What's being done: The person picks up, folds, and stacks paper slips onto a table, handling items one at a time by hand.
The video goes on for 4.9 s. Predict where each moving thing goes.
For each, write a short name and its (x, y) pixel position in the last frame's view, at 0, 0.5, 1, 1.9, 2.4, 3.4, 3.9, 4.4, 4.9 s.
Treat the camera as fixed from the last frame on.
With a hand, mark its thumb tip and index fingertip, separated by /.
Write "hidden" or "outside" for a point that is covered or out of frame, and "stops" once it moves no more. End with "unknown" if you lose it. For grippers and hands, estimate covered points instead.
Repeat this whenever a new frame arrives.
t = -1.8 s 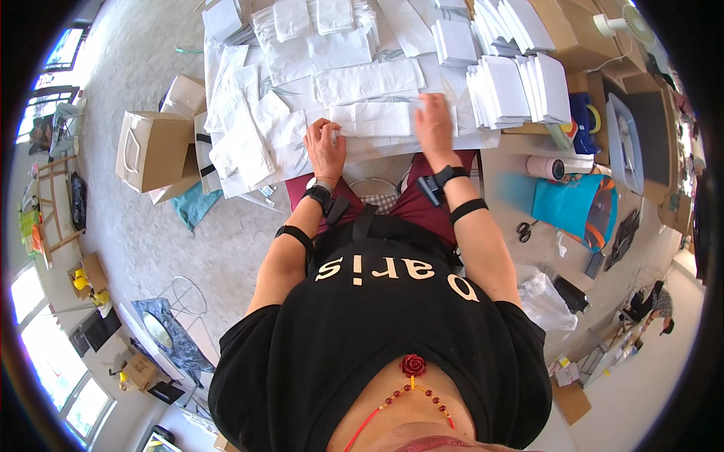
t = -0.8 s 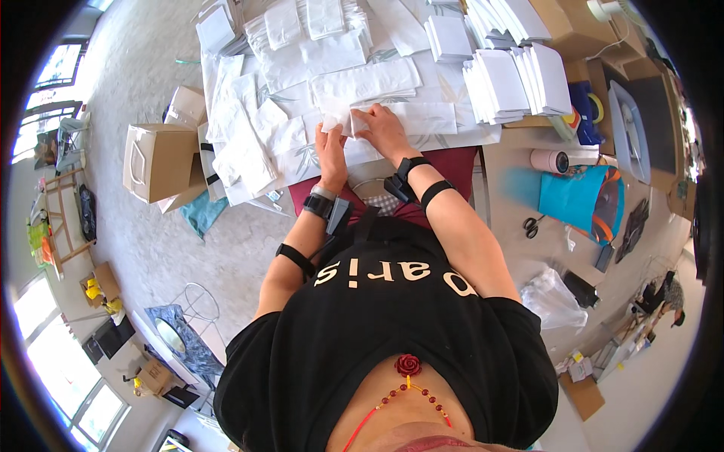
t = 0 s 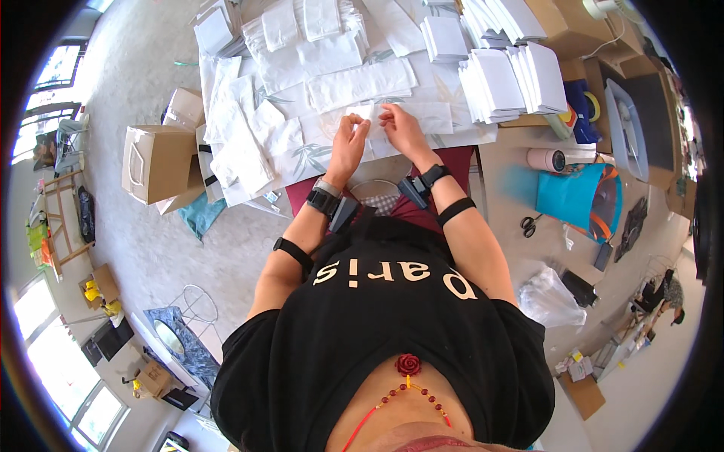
long white paper strip: (385, 115) (387, 120) (386, 119) (413, 118) stops
long white paper strip: (360, 82) (360, 82) (360, 82) (348, 85) (348, 76) (311, 87) (294, 106) (304, 101) (353, 106)
left hand: (362, 121)/(360, 122) (330, 115)/(340, 111) (380, 153)/(366, 118) (393, 85)/(391, 82) (386, 79)/(383, 76) (310, 102)/(309, 93) (296, 125)/(289, 116) (302, 119)/(300, 111) (349, 123)/(348, 115)
right hand: (381, 120)/(381, 106) (395, 118)/(402, 106) (396, 120)/(402, 107) (379, 127)/(377, 124) (380, 130)/(377, 123) (319, 100)/(320, 87) (302, 117)/(300, 106) (313, 115)/(313, 103) (355, 127)/(357, 117)

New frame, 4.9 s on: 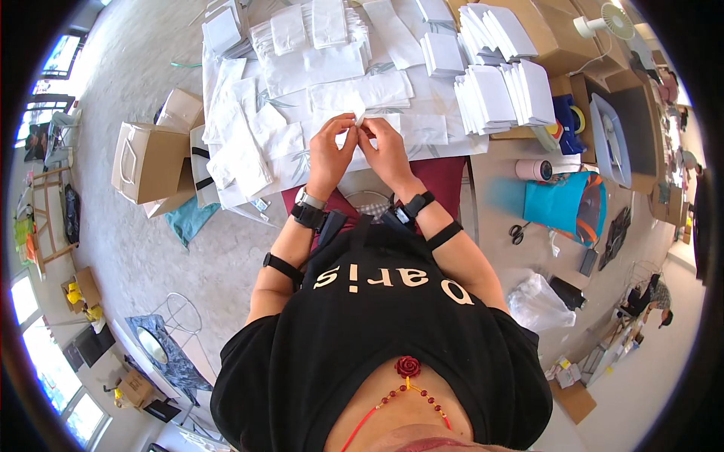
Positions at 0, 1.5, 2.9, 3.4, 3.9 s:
long white paper strip: (358, 113) (367, 127) stops
right hand: (358, 133)/(360, 124) (375, 131)/(374, 127) (382, 132)/(379, 127) (367, 137)/(372, 126) (374, 132)/(375, 133)

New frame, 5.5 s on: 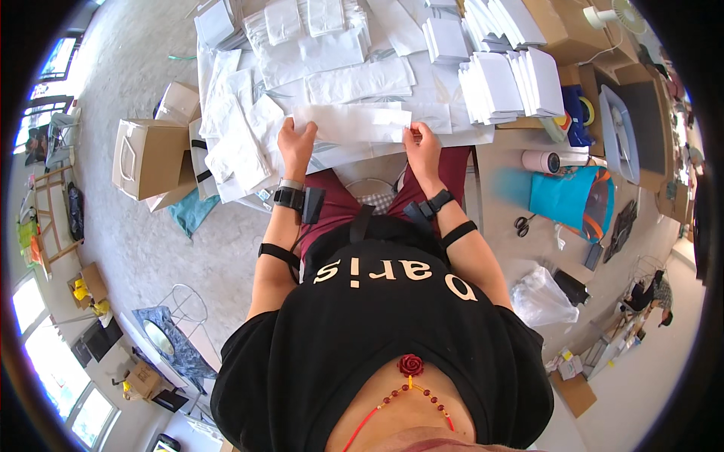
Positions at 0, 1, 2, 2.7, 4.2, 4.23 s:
long white paper strip: (425, 116) (425, 116) (425, 116) (425, 117) (387, 117) (387, 117)
long white paper strip: (345, 122) (342, 119) (334, 119) stops
left hand: (312, 124)/(304, 124) (306, 127)/(293, 123) (381, 127)/(387, 112) (397, 133)/(398, 106) (359, 114)/(352, 115) (358, 114)/(351, 115)
right hand: (405, 129)/(408, 128) (396, 123)/(408, 115) (403, 123)/(411, 115) (439, 123)/(447, 123) (409, 115)/(410, 109) (407, 115)/(408, 109)

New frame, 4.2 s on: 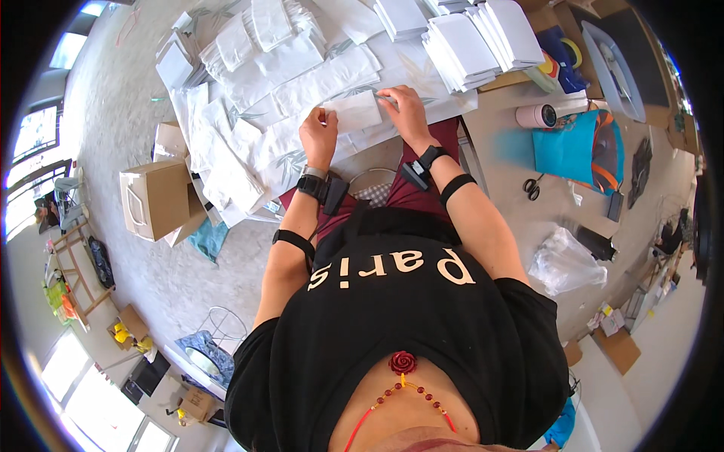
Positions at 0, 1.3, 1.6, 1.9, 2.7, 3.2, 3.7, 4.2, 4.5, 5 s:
long white paper strip: (290, 132) (290, 132) (284, 136) (279, 140) (257, 159) (276, 138) (307, 119) (344, 115) (348, 113) (351, 114)
left hand: (333, 113)/(327, 115) (295, 129)/(279, 127) (286, 144)/(270, 145) (284, 143)/(272, 146) (284, 126)/(275, 127) (305, 133)/(270, 123) (307, 142)/(284, 131) (312, 142)/(306, 132) stops
right hand: (382, 101)/(381, 95) (378, 119)/(370, 95) (379, 119)/(372, 92) (359, 120)/(355, 95) (295, 128)/(306, 117) (308, 99)/(314, 92) (363, 75)/(362, 74) (411, 80)/(413, 78) (418, 81)/(424, 73) (421, 85)/(429, 78)

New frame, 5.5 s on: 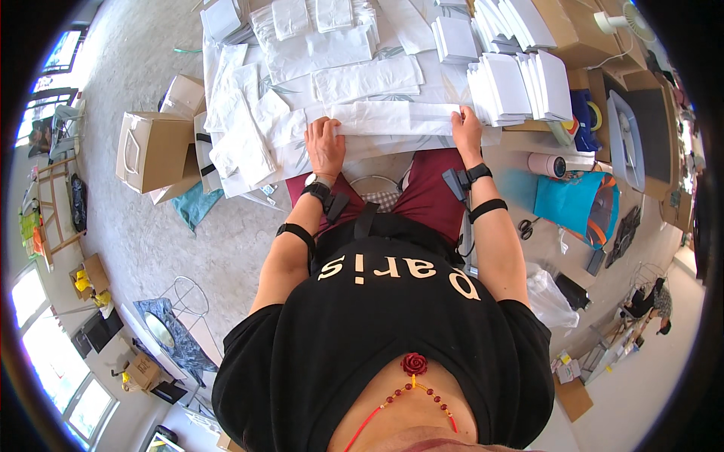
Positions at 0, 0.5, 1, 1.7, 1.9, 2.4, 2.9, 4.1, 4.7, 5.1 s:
long white paper strip: (393, 118) (393, 118) (406, 118) (405, 118) (406, 118) (407, 118) (391, 113) (393, 116) (388, 117) (428, 118)
right hand: (453, 112)/(457, 109) (452, 112)/(460, 103) (368, 123)/(366, 112) (360, 130)/(357, 109) (360, 131)/(356, 108) (359, 130)/(356, 107) (384, 121)/(384, 106) (402, 115)/(409, 102) (387, 123)/(387, 111) (383, 122)/(385, 111)

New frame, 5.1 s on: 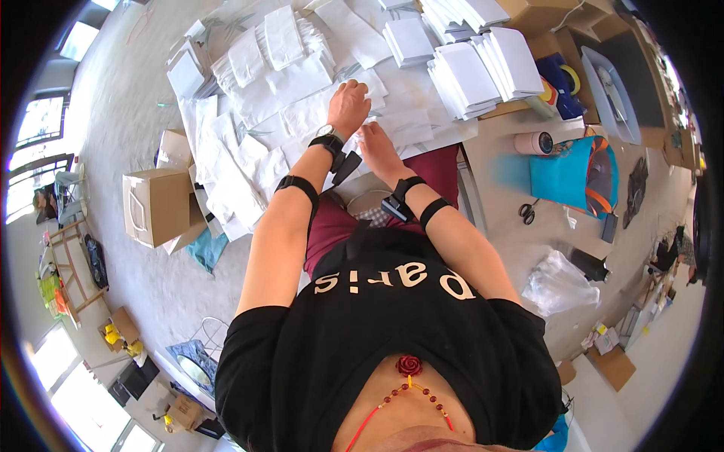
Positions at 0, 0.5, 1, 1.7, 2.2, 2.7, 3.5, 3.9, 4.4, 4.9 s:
long white paper strip: (322, 107) (321, 103) (322, 100) (285, 122) (305, 124) (310, 134) (292, 154) (290, 153) (285, 153) (292, 152)
left hand: (367, 101)/(364, 93) (367, 94)/(364, 95) (349, 93)/(346, 90) (244, 119)/(243, 108) (298, 129)/(295, 124) (293, 128)/(289, 123) (222, 166)/(227, 150) (217, 175)/(221, 159) (207, 176)/(212, 159) (218, 186)/(216, 182)
right hand: (359, 142)/(357, 131) (361, 141)/(357, 131) (360, 143)/(357, 131) (343, 136)/(342, 123) (312, 133)/(313, 122) (324, 123)/(325, 120) (375, 137)/(374, 139) (374, 145)/(376, 149) (375, 142)/(373, 150) (391, 142)/(399, 144)

